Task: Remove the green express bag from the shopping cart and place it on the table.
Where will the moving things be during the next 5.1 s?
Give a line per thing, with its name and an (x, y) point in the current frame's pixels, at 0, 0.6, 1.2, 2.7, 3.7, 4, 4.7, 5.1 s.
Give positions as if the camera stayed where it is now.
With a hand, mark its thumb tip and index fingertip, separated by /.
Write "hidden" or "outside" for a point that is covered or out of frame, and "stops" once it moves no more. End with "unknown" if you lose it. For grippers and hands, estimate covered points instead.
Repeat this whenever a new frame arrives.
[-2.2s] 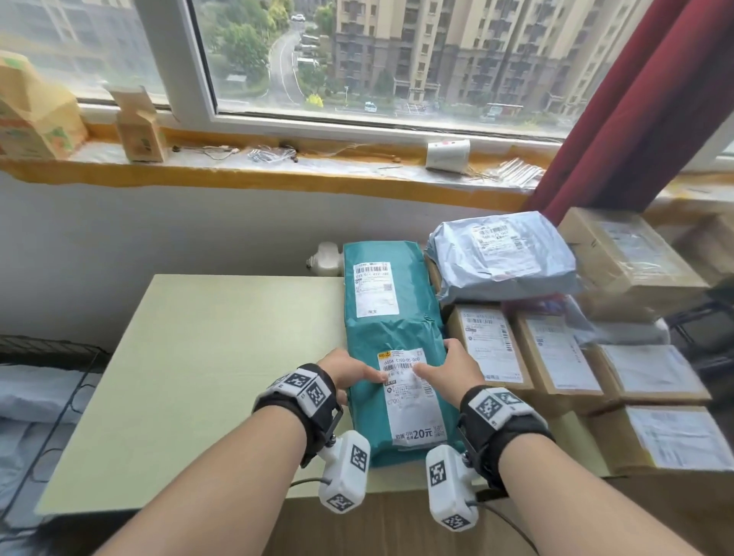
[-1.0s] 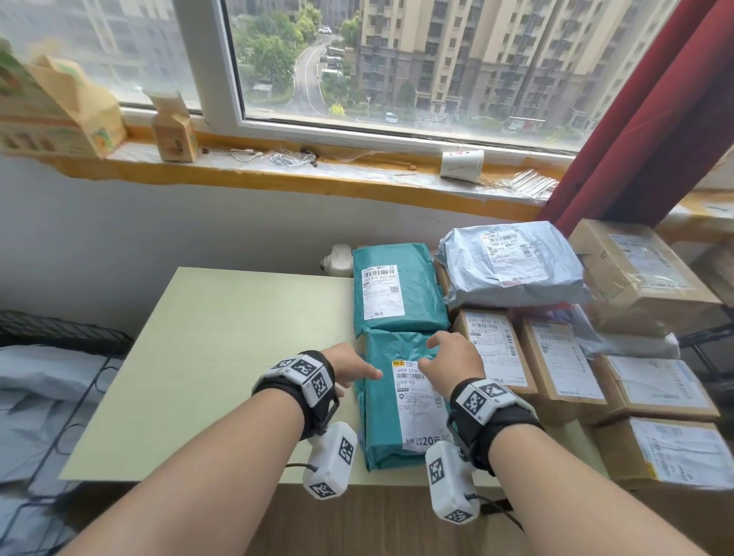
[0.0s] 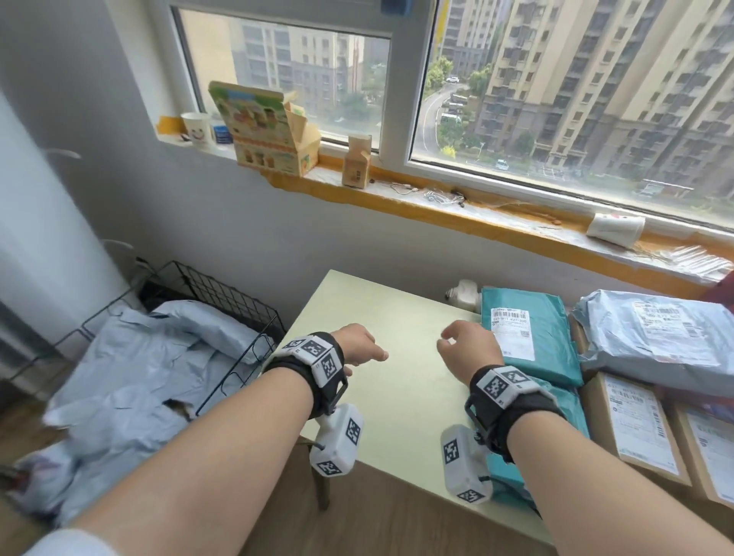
small green express bag: hidden hidden (153, 515) (153, 515) (153, 515) (153, 515) (142, 490) (137, 461)
crumpled white express bag: (109, 441) (109, 441) (109, 441) (111, 440) (100, 380) (107, 367) stops
left hand: (386, 354)/(374, 347) (245, 357)/(243, 358) (38, 389)/(41, 389) (79, 459)/(83, 460) (61, 454)/(67, 447) (69, 500)/(61, 495) (98, 476)/(99, 478) (89, 467)/(85, 477)
right hand: (445, 336)/(444, 331) (311, 331)/(312, 330) (157, 348)/(165, 353) (128, 426)/(140, 413) (116, 390)/(124, 393) (112, 444)/(112, 455) (82, 490)/(106, 472) (103, 456)/(106, 441)

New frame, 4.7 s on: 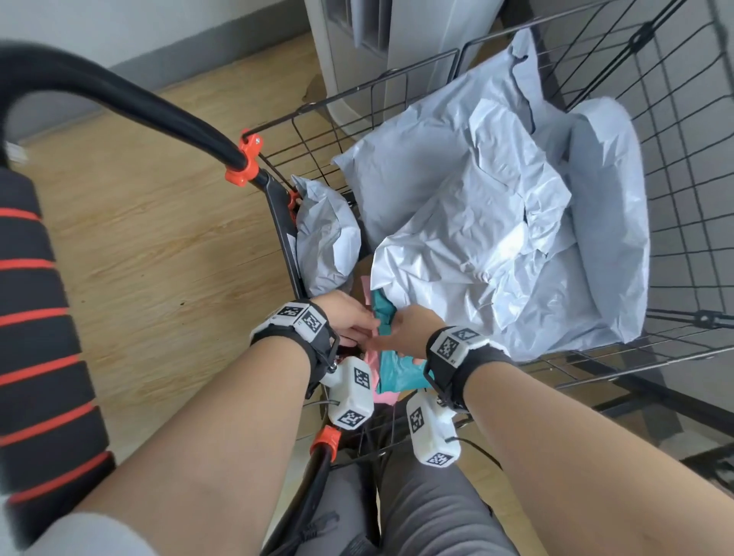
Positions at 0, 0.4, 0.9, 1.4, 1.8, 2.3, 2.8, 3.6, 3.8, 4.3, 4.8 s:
small green express bag: (396, 350) (417, 338) (446, 313) (611, 379) outside outside outside outside outside outside outside
left hand: (378, 327)/(377, 327) (375, 310)/(365, 309) (388, 308)/(384, 261) (527, 390)/(519, 339) outside outside outside outside outside outside outside
right hand: (363, 343)/(392, 342) (402, 332)/(421, 330) (505, 303)/(482, 282) outside outside unknown

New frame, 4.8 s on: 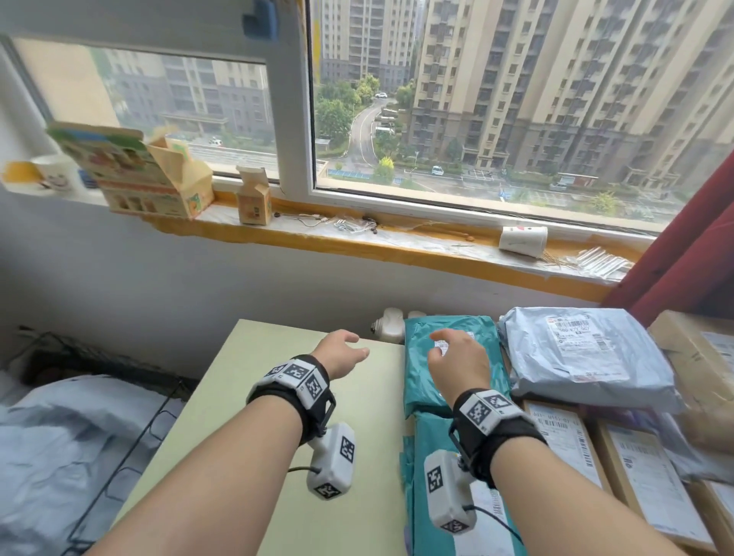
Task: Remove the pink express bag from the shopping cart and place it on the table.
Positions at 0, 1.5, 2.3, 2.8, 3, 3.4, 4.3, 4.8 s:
left hand: (367, 349)/(357, 339) outside outside outside outside outside outside outside
right hand: (438, 345)/(431, 331) outside outside outside outside outside outside outside

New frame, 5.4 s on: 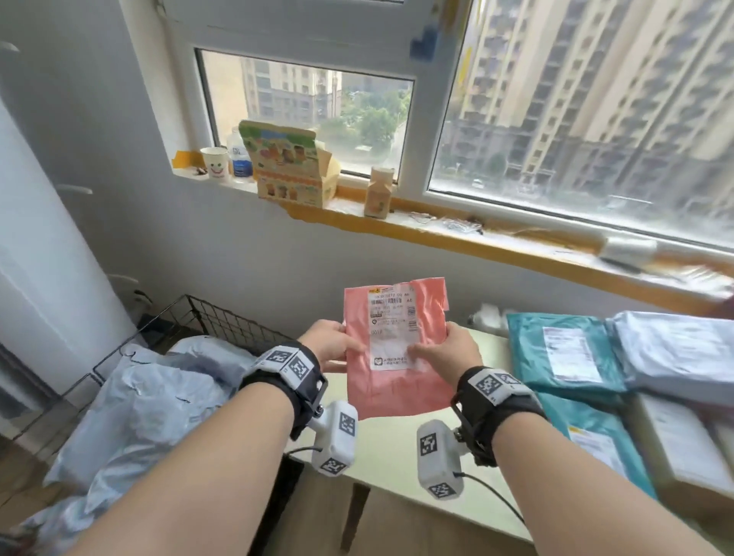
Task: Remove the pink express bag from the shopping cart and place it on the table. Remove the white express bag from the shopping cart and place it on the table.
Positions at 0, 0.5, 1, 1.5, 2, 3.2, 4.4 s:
pink express bag: (397, 347) (571, 409) (607, 440) (615, 444) (607, 456) stops
left hand: (363, 352)/(364, 342) (519, 402)/(529, 398) (560, 428)/(557, 424) (564, 423)/(553, 422) (538, 385)/(528, 386) (198, 393)/(204, 394) (62, 394)/(74, 390)
right hand: (407, 350)/(423, 338) (599, 403)/(614, 382) (639, 418)/(642, 412) (641, 407)/(636, 410) (629, 378)/(617, 375) (312, 334)/(302, 337) (207, 337)/(204, 338)

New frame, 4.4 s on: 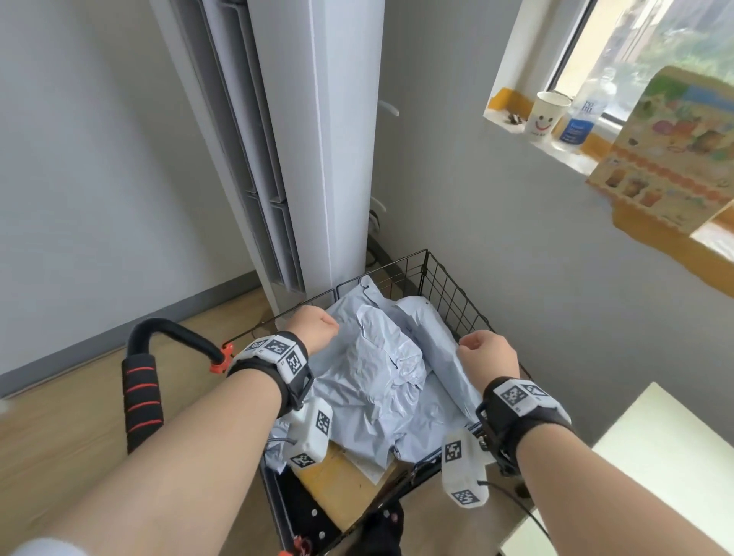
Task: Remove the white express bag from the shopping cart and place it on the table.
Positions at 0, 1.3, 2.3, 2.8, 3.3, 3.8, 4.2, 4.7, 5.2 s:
white express bag with label: (438, 344) (437, 328) (475, 286) (516, 342) outside outside hidden outside hidden
left hand: (329, 331)/(339, 335) (420, 341)/(420, 337) (428, 288)/(412, 291) (487, 328)/(456, 298) (694, 419)/(655, 379) outside outside outside outside
right hand: (467, 346)/(459, 342) (457, 356)/(455, 356) (554, 295)/(540, 280) (585, 316)/(584, 336) outside outside unknown

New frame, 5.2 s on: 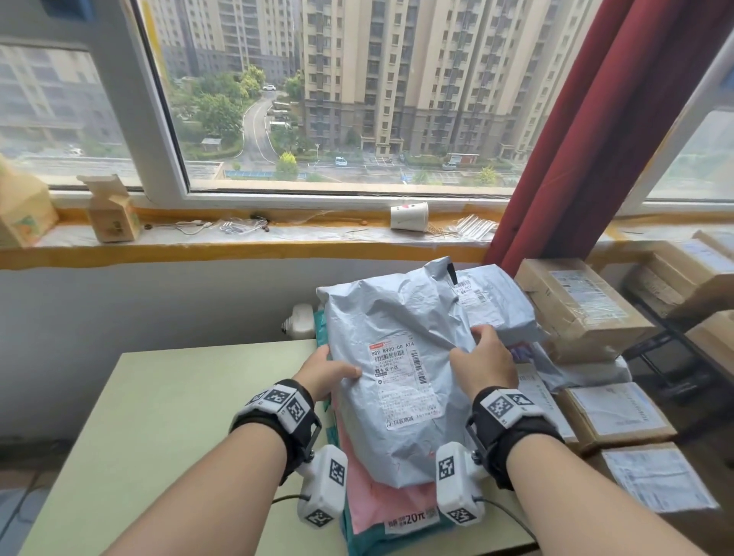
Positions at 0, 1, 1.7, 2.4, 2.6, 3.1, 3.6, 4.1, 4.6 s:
white express bag with label: (399, 369) (396, 375) (362, 374) (362, 374) (362, 374) hidden hidden hidden hidden
left hand: (357, 373)/(349, 354) (352, 364)/(335, 350) (284, 354)/(268, 339) (144, 385)/(146, 373) (40, 416)/(45, 403) outside outside outside outside
right hand: (464, 351)/(471, 332) (444, 329)/(470, 313) (384, 319)/(398, 305) (258, 329)/(270, 320) (178, 348)/(191, 334) outside outside outside outside

